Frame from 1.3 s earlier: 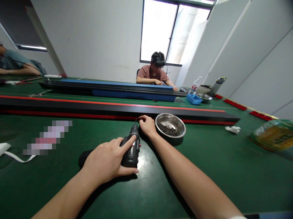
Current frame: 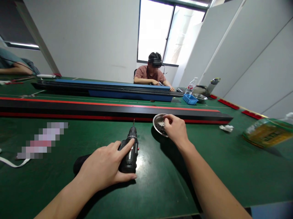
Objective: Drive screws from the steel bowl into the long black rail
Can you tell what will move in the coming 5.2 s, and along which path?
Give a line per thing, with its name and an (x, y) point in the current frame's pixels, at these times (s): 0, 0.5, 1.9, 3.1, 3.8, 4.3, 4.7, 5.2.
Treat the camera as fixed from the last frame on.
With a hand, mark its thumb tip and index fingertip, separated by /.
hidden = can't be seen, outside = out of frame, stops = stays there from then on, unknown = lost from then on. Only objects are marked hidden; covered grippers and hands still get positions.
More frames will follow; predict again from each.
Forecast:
small dark screw: hidden hidden hidden hidden (151, 119) (135, 120) stops
left hand: (132, 173)/(134, 140) (131, 173)/(133, 140) (131, 173)/(133, 140) (130, 173)/(133, 140) (130, 175)/(133, 141) (131, 177)/(133, 142) (132, 176)/(133, 141) (132, 179)/(133, 141)
right hand: (167, 120)/(162, 118) (165, 124)/(160, 123) (161, 123)/(160, 129) (164, 121)/(162, 124) (151, 120)/(150, 121) (136, 118)/(134, 118) (135, 117)/(135, 121) (136, 120)/(134, 121)

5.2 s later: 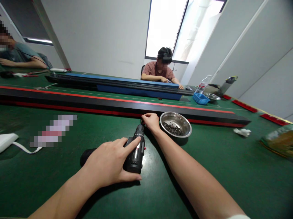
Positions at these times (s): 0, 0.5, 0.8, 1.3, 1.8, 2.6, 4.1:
black cordless drill: (134, 153) (133, 154) (133, 153) (134, 152) (134, 147) stops
left hand: (137, 176)/(139, 138) (137, 176)/(140, 138) (136, 175)/(139, 138) (138, 174)/(140, 137) (139, 169)/(140, 134) (138, 168)/(140, 135) (136, 167)/(139, 136)
right hand: (143, 117)/(141, 118) (143, 117)/(140, 118) (144, 116)/(140, 120) (145, 114)/(141, 116) (145, 114)/(141, 116) (170, 113)/(166, 118) (170, 125)/(168, 127)

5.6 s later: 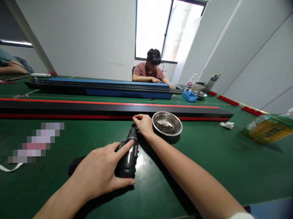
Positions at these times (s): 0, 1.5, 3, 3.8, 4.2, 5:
black cordless drill: (127, 157) (127, 157) (128, 151) stops
left hand: (130, 178)/(133, 142) (131, 179)/(133, 142) (134, 172)/(133, 138) (134, 170)/(133, 138) stops
right hand: (134, 118)/(132, 118) (136, 119)/(134, 121) (138, 119)/(133, 118) (137, 118)/(132, 116) (155, 111)/(151, 112) (161, 131)/(160, 130)

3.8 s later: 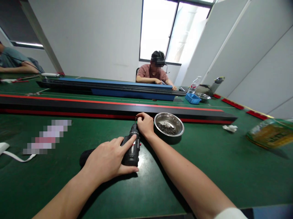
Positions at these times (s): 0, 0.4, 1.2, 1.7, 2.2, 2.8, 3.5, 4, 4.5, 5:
right hand: (140, 118)/(135, 116) (158, 111)/(154, 113) (163, 132)/(162, 131) (162, 130)/(161, 129) (160, 127)/(159, 128) (158, 125)/(159, 119) (158, 128)/(159, 123) (160, 128)/(159, 126) (161, 125)/(158, 126) (161, 119)/(160, 123)

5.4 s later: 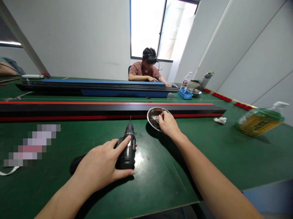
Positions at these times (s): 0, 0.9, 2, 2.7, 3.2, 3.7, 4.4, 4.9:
small dark screw: (160, 115) (157, 112) (132, 117) stops
left hand: (129, 167)/(130, 137) (129, 168)/(130, 137) (130, 174)/(130, 139) (130, 175)/(130, 139) (131, 174)/(130, 138) (131, 171)/(131, 137) (132, 169)/(130, 136) (132, 168)/(131, 135)
right hand: (160, 116)/(159, 118) (157, 112)/(156, 118) (132, 115)/(131, 118) (132, 115)/(130, 119) (134, 112)/(130, 116) (136, 111)/(131, 116) (133, 116)/(131, 117) (132, 115)/(130, 116)

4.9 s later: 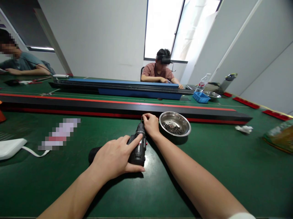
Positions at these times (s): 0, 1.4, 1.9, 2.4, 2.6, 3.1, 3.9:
small dark screw: hidden hidden (171, 120) (157, 118) (143, 120) stops
left hand: (141, 168)/(141, 136) (138, 168)/(140, 136) (139, 168)/(140, 137) (138, 169)/(140, 137) (138, 168)/(140, 137) (137, 173)/(140, 139) (137, 174)/(141, 139)
right hand: (143, 115)/(141, 116) (171, 133)/(170, 134) (172, 120)/(171, 125) (157, 118)/(158, 122) (143, 120)/(143, 122) (143, 115)/(141, 116) (144, 114)/(141, 120)

